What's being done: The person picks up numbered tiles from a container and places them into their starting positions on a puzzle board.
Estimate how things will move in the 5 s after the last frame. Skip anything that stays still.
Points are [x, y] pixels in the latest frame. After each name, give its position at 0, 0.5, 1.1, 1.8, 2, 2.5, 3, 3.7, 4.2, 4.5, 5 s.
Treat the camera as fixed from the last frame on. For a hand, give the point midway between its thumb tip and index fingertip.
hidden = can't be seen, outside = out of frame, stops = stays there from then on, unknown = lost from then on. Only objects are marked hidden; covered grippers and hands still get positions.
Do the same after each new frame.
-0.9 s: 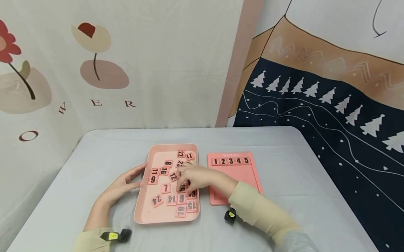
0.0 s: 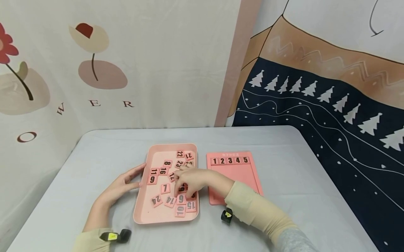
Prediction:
pink number 6 tile: [181, 199] [179, 199] [177, 190] [207, 171] [214, 169] stops
right hand: [175, 198] [173, 200] [174, 192] [203, 174] [208, 173] [212, 173] [210, 172] [191, 170] [165, 187] [162, 189] [163, 186]

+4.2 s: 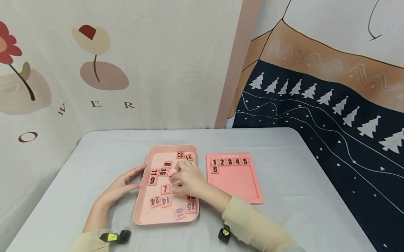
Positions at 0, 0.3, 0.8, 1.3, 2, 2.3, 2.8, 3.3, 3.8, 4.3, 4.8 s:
pink number 7 tile: [165, 189] [166, 189] [167, 185] [195, 173] [223, 169] [224, 169] [223, 169] hidden hidden hidden [223, 169]
right hand: [165, 188] [162, 190] [163, 187] [192, 174] [220, 171] [221, 170] [220, 170] [205, 162] [178, 159] [166, 161] [164, 165]

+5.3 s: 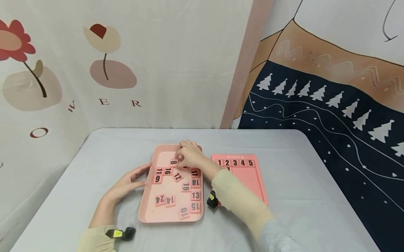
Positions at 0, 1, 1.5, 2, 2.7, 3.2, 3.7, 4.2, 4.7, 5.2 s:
pink number 8 tile: [174, 162] [228, 169] [239, 171] [238, 171] stops
right hand: [169, 164] [224, 168] [235, 171] [232, 171] [231, 167] [210, 162] [172, 173] [156, 178] stops

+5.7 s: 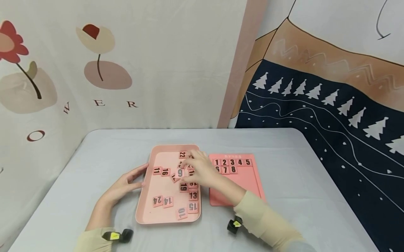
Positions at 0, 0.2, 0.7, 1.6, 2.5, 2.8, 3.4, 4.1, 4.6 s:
pink number 9 tile: [181, 173] [197, 170] [233, 171] [241, 169] stops
pink number 10 tile: [182, 213] [182, 213] [182, 213] [182, 213] [182, 213] [182, 213] [182, 213] [182, 214] [185, 197]
right hand: [175, 176] [192, 173] [228, 172] [237, 171] [212, 178] [185, 197] [176, 214] [176, 216] [179, 200]

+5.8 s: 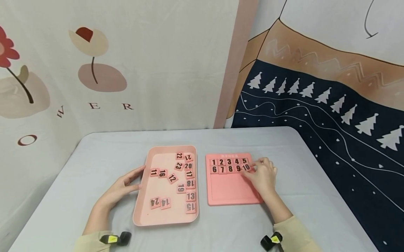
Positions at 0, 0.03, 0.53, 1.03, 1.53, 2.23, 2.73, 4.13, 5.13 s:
pink number 11 tile: [154, 172] [154, 172] [154, 172] [154, 172] [154, 172] [154, 172] [154, 172] [156, 172] [192, 174]
right hand: [241, 170] [241, 170] [242, 173] [240, 174] [238, 170] [187, 168] [152, 171] [152, 173] [189, 173]

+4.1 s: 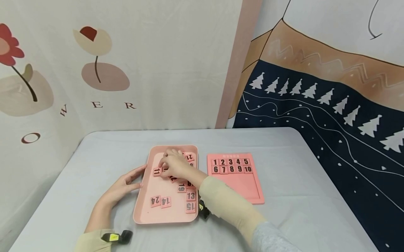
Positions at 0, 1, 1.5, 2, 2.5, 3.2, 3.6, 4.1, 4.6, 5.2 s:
pink number 11 tile: [157, 172] [193, 173] [217, 181] stops
right hand: [154, 173] [190, 173] [213, 179] [214, 179] [213, 178] [212, 180] [212, 180] [210, 176] [183, 176] [168, 181]

